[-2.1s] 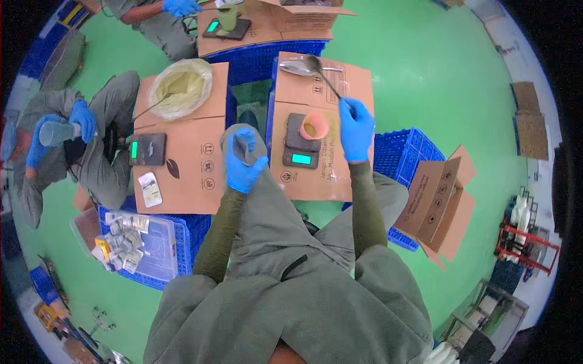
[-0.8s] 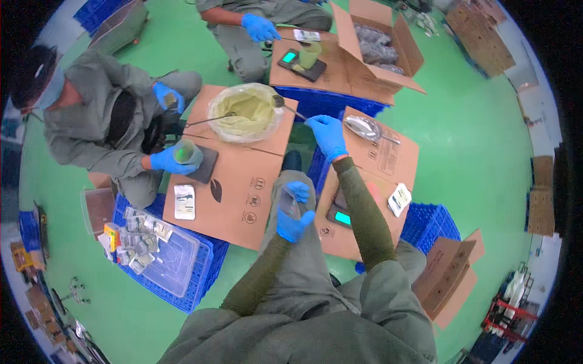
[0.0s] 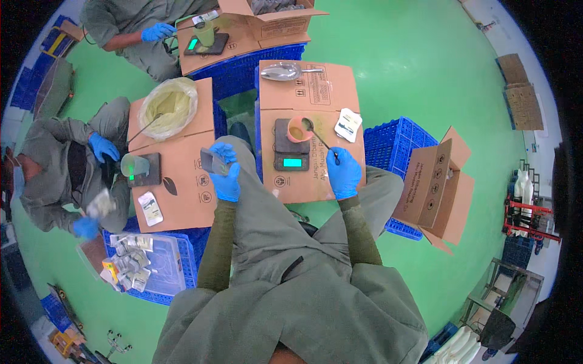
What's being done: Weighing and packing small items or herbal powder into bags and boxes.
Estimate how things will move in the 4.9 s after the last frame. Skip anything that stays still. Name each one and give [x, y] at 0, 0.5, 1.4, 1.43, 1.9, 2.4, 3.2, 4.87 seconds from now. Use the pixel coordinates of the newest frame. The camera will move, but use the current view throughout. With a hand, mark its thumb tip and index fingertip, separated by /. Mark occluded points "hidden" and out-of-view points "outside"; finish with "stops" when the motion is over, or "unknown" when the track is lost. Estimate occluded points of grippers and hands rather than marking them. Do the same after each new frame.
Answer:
long metal spoon: [320, 137] [323, 137] [280, 116] [279, 115] [275, 111] [271, 108] [193, 82] [336, 147]
small foil pouch: [214, 162] [213, 160] [234, 157] [236, 152] [245, 146] [228, 177] [223, 181] [301, 178]
left hand: [236, 163]/[224, 145] [236, 162]/[221, 143] [238, 158]/[226, 150] [247, 156]/[232, 147] [262, 146]/[234, 140] [245, 178]/[218, 171] [242, 180]/[222, 170] [307, 190]/[311, 165]
right hand: [330, 153]/[332, 150] [333, 153]/[334, 153] [321, 143]/[332, 157] [324, 144]/[336, 155] [320, 127]/[324, 128] [294, 118]/[293, 118] [214, 88]/[215, 88] [310, 186]/[307, 176]

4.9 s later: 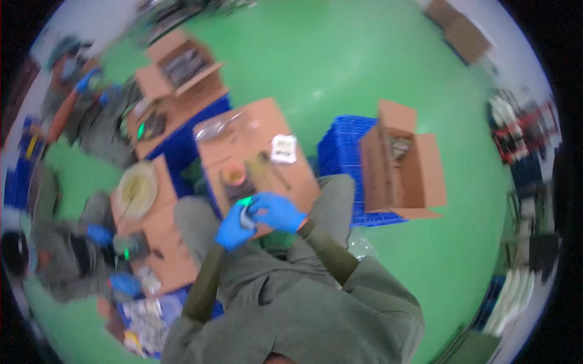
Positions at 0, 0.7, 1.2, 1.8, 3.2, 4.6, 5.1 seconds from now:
pink plastic cup: [235, 174] [235, 169] [239, 169] [241, 162] [235, 157] [230, 160] [233, 164]
small foil pouch: [247, 217] [223, 189] [234, 182] [239, 172] [236, 166] [235, 167] [234, 170]
left hand: [256, 225]/[252, 203] [232, 199]/[219, 187] [243, 190]/[230, 175] [249, 180]/[232, 167] [244, 172]/[229, 166] stops
right hand: [256, 221]/[251, 214] [230, 181]/[233, 159] [244, 172]/[236, 160] [247, 164]/[235, 153] [242, 157]/[224, 150] [234, 154]/[222, 152] [237, 156]/[223, 153]

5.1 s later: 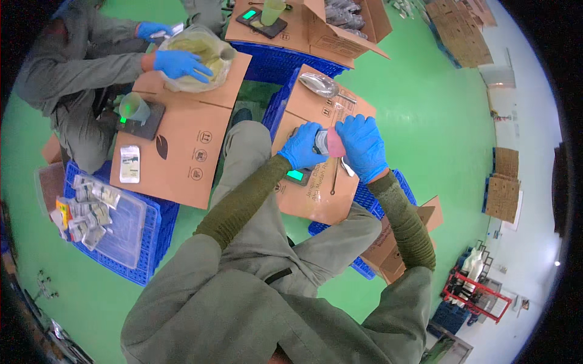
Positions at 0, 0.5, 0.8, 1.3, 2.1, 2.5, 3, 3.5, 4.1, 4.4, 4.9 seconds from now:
pink plastic cup: [336, 143] [343, 161] [324, 170] [329, 170] stops
small foil pouch: [322, 142] [308, 139] [299, 142] [304, 171] [347, 210] [427, 250] [379, 223] [386, 227] hidden hidden hidden
small foil pouch: hidden hidden hidden hidden hidden hidden hidden hidden [390, 184] [347, 156] [340, 155]
left hand: [326, 156]/[321, 132] [314, 151]/[309, 126] [307, 150]/[300, 127] [306, 178]/[298, 157] [316, 215]/[335, 182] [288, 217]/[303, 184] [279, 216]/[293, 187] [283, 223]/[294, 193] [285, 220]/[289, 203] [281, 220]/[283, 205] [283, 220]/[282, 203]
right hand: [348, 142]/[343, 128] [330, 164]/[347, 156] [309, 172]/[330, 164] [306, 189]/[323, 178] [344, 221]/[344, 222] [427, 252]/[424, 255] [379, 226]/[378, 227] [383, 229]/[383, 229] [408, 211]/[413, 209] [336, 168]/[340, 163] [341, 163]/[342, 162]

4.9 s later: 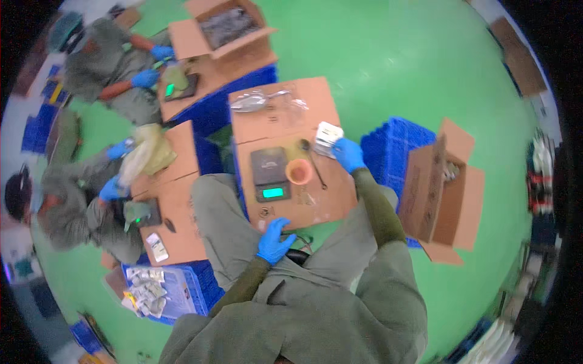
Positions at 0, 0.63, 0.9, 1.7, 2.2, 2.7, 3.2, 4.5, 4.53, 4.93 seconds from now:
small foil pouch: [324, 146] [294, 240] [288, 247] [284, 251] [284, 252] [283, 252] [290, 252] [294, 255] [293, 256] [285, 248]
left hand: [293, 237]/[286, 222] [307, 236]/[294, 231] [298, 238]/[290, 235] [290, 249]/[284, 246] [290, 251]/[285, 247] [288, 253]/[277, 250] [290, 255]/[278, 252] [301, 271]/[309, 239] [301, 271]/[306, 239] [294, 256]/[288, 228]
right hand: [333, 151]/[335, 149] [316, 236]/[315, 230] [307, 237]/[302, 227] [292, 247]/[286, 240] [292, 252]/[288, 246] [291, 245]/[291, 239] [294, 251]/[294, 242] [300, 246]/[294, 229] [297, 250]/[292, 230] [286, 244]/[288, 231]

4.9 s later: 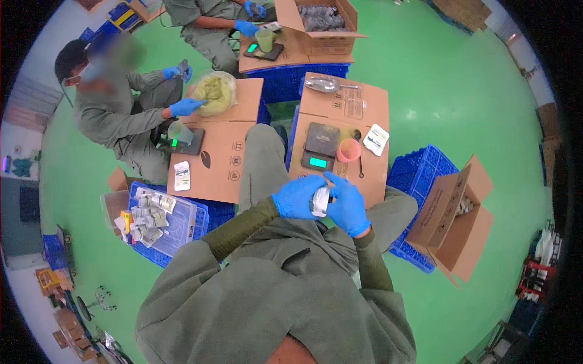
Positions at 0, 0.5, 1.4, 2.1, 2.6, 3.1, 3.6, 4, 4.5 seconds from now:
long metal spoon: [360, 154] [360, 154] [359, 152] [387, 133] [353, 140] [303, 138] [343, 129] [349, 152] [339, 154]
pink plastic cup: [349, 150] [349, 150] [349, 150] [349, 150] [347, 151] [326, 127] stops
small foil pouch: [321, 201] [312, 185] [289, 152] [226, 142] [305, 180] stops
left hand: [323, 215]/[326, 188] [320, 201]/[321, 173] [302, 164]/[294, 143] [247, 146]/[234, 136] [309, 189]/[306, 171] stops
right hand: [321, 199]/[326, 189] [317, 188]/[317, 176] [362, 168]/[366, 166] [384, 152]/[387, 154] [344, 159]/[358, 152] [327, 142]/[328, 142] [341, 144]/[348, 140] [341, 166]/[346, 171] [329, 167]/[336, 173]

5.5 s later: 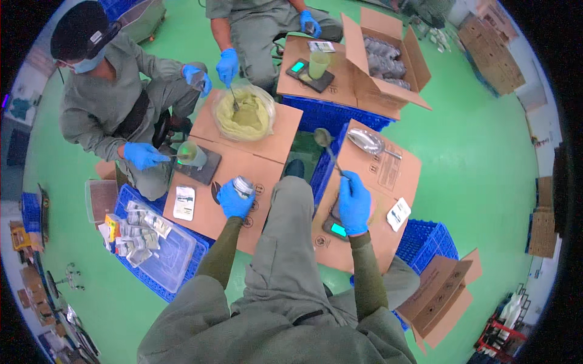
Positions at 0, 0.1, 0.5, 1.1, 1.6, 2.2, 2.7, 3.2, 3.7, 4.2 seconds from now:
long metal spoon: [332, 155] [307, 144] [266, 117] [260, 132] [259, 121] [272, 110] [329, 133] [378, 206] [369, 209] [376, 212]
left hand: [253, 189]/[238, 184] [254, 189]/[240, 185] [258, 194]/[240, 181] [259, 198]/[241, 183] [259, 197]/[241, 183] [257, 194]/[243, 183] [253, 192]/[239, 182] [246, 187]/[229, 176] stops
right hand: [345, 179]/[343, 174] [323, 160]/[322, 158] [274, 126]/[276, 128] [261, 133]/[263, 136] [270, 124]/[272, 128] [287, 113]/[286, 117] [351, 145]/[346, 147] [393, 219]/[390, 219] [377, 222]/[378, 225] [384, 225]/[387, 228]

